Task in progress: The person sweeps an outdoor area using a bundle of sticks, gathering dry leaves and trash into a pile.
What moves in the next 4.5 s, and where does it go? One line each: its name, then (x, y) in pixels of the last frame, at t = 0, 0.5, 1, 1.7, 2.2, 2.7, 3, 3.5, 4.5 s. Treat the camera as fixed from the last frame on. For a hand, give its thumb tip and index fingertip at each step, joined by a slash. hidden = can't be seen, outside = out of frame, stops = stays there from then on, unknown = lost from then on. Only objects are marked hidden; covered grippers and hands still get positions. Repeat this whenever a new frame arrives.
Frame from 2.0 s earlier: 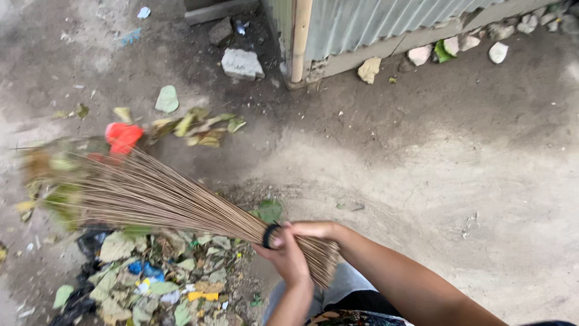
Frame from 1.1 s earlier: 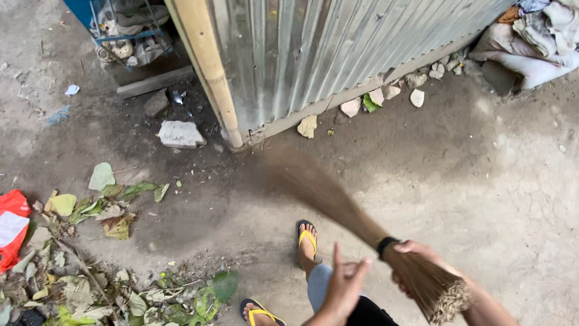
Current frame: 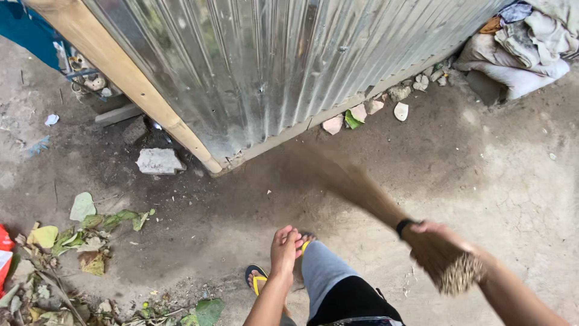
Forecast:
stick broom: (385, 210) (387, 143) (419, 157) (136, 283) (99, 288) (50, 237) outside (197, 280) (71, 268)
pile of dry leaves and scraps: (59, 294) (59, 294) (59, 294) outside outside outside outside outside outside
left hand: (295, 233)/(292, 230) (325, 227)/(324, 227) (322, 222)/(321, 220) (204, 296)/(215, 290) (183, 322)/(188, 313) (130, 299)/(137, 291) (143, 287)/(146, 279) (221, 294)/(238, 298) (161, 294)/(173, 295)
right hand: (414, 229)/(409, 241) (401, 151)/(403, 163) (437, 167)/(436, 188) (191, 254)/(203, 268) (123, 269)/(135, 285) (40, 240)/(53, 250) (14, 263)/(37, 274) (163, 275)/(180, 259) (53, 250)/(70, 242)

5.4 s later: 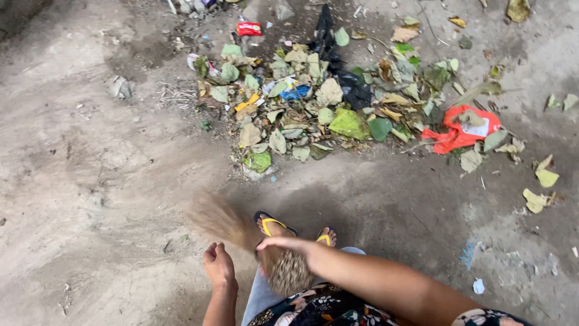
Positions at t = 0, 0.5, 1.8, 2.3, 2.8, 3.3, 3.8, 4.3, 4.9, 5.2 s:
stick broom: (253, 243) (231, 207) (404, 102) (324, 138) (465, 124) (354, 129) (368, 93) (310, 142) (181, 210) (176, 212)
pile of dry leaves and scraps: (326, 104) (276, 76) (339, 56) (367, 32) (359, 61) (376, 37) (370, 43) (365, 59) stops
green snack packet: hidden (277, 101) hidden (542, 48) stops
left hand: (221, 244)/(217, 244) (213, 235)/(217, 234) (259, 190)/(260, 190) (277, 168)/(278, 170) (276, 179)/(275, 179) (274, 163)/(274, 163) (268, 184)/(268, 184) (306, 132)/(331, 145) (201, 205)/(210, 207) (184, 199)/(199, 194)
right hand: (263, 245)/(261, 262) (223, 221)/(226, 229) (376, 112)/(367, 120) (338, 136)/(333, 151) (413, 126)/(406, 129) (359, 122)/(353, 136) (361, 95)/(355, 107) (317, 138)/(324, 146) (274, 110)/(269, 122) (255, 104)/(254, 114)

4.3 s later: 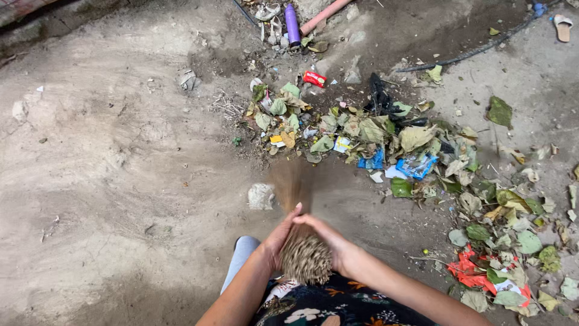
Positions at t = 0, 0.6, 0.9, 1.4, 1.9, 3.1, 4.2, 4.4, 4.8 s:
stick broom: (297, 219) (169, 212) (165, 211) (181, 166) (267, 161) (265, 136) (333, 136) (383, 124) (331, 125)
pile of dry leaves and scraps: (412, 149) (412, 149) (412, 149) (412, 149) (373, 122) (384, 82) (384, 82) (429, 83) (462, 161)
yellow and white packet: (277, 140) (277, 140) (277, 140) (277, 140) (291, 129) (359, 80) stops
left hand: (298, 209)/(317, 230) (188, 216)/(194, 222) (177, 203)/(192, 205) (173, 184)/(180, 179) (262, 167)/(270, 177) (243, 162)/(245, 167) (261, 150)/(265, 154) (261, 154)/(265, 158) (274, 157)/(277, 161)
right hand: (301, 223)/(308, 229) (277, 179)/(271, 183) (266, 163)/(263, 168) (256, 164)/(255, 169) (269, 169)/(270, 181) (265, 133)/(261, 146) (345, 135)/(337, 146) (369, 126)/(357, 136) (328, 116)/(317, 126)

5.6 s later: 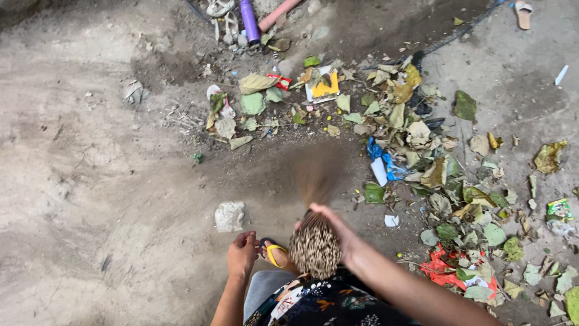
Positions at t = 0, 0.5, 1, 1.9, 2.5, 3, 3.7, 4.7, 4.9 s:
stick broom: (315, 213) (395, 229) (359, 203) (247, 138) (196, 125) (199, 98) (297, 99) (326, 119) (293, 131)
pile of dry leaves and scraps: (430, 172) (430, 172) (430, 172) (430, 172) (430, 172) (430, 172) (368, 71) (388, 92) (385, 80)
small red snack wrapper: (280, 81) (280, 81) (280, 81) (280, 81) (280, 81) (280, 81) (280, 74) (295, 40) (295, 40)
left hand: (252, 234)/(256, 233) (294, 229)/(296, 230) (279, 209)/(281, 211) (206, 206)/(207, 206) (199, 202)/(202, 205) (210, 175)/(213, 177) (215, 160)/(217, 162) (224, 169)/(225, 170) (237, 162)/(237, 163)
right hand: (315, 205)/(303, 219) (413, 228)/(404, 230) (362, 191)/(348, 205) (222, 143)/(220, 155) (181, 132)/(178, 144) (197, 94)/(190, 106) (301, 99)/(296, 108) (304, 124)/(296, 136) (296, 136)/(286, 148)

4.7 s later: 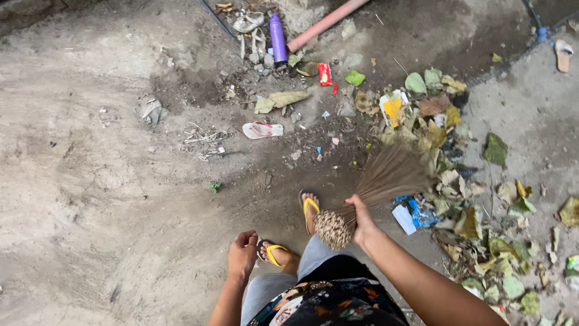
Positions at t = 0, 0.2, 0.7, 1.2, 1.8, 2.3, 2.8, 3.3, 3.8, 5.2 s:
stick broom: (371, 195) (339, 214) (445, 184) (388, 157) (301, 104) (248, 90) (251, 57) (306, 50) (308, 28) (322, 48)
pile of dry leaves and scraps: (452, 186) (454, 178) (495, 165) (471, 138) stops
small red snack wrapper: (325, 74) (325, 74) (325, 74) (325, 74) (334, 59) (371, 61) stops
blue printed wrapper: (422, 213) (422, 213) (415, 196) (430, 203) stops
left hand: (253, 237)/(254, 234) (268, 228)/(266, 226) (300, 202)/(297, 201) (301, 190)/(297, 188) (247, 164)/(246, 166) (229, 152)/(229, 154) (250, 151)/(248, 153) (273, 134)/(270, 135) (276, 124)/(275, 129) (286, 121)/(285, 125)
right hand: (346, 197)/(335, 207) (343, 223)/(330, 233) (445, 188)/(435, 192) (388, 156)/(373, 170) (286, 104)/(276, 123) (256, 89)/(247, 99) (252, 57)/(246, 67) (293, 52)/(287, 73) (296, 30)/(295, 46) (323, 49)/(315, 68)

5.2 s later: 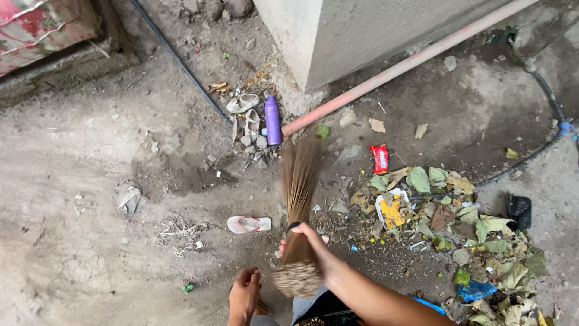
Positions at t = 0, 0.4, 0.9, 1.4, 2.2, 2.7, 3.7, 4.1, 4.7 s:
stick broom: (298, 217) (406, 221) (380, 225) (284, 263) outside outside outside outside outside
pile of dry leaves and scraps: (475, 235) (493, 251) (476, 254) (476, 254) (476, 254) (476, 254) outside outside outside
small red snack wrapper: (379, 158) (446, 158) (490, 153) stops
yellow and white packet: (393, 209) (393, 209) (393, 209) (393, 209) (393, 209) (393, 209) (393, 209) (393, 209) outside
blue printed wrapper: (431, 306) (431, 306) (431, 306) (431, 306) (431, 306) (431, 306) outside outside outside
left hand: (256, 272)/(256, 269) (261, 257)/(260, 253) (270, 244)/(269, 240) (253, 264)/(254, 261) outside outside outside outside outside
right hand: (296, 228)/(288, 236) (382, 227)/(374, 230) (377, 234)/(361, 237) (293, 269)/(280, 289) outside outside outside outside outside

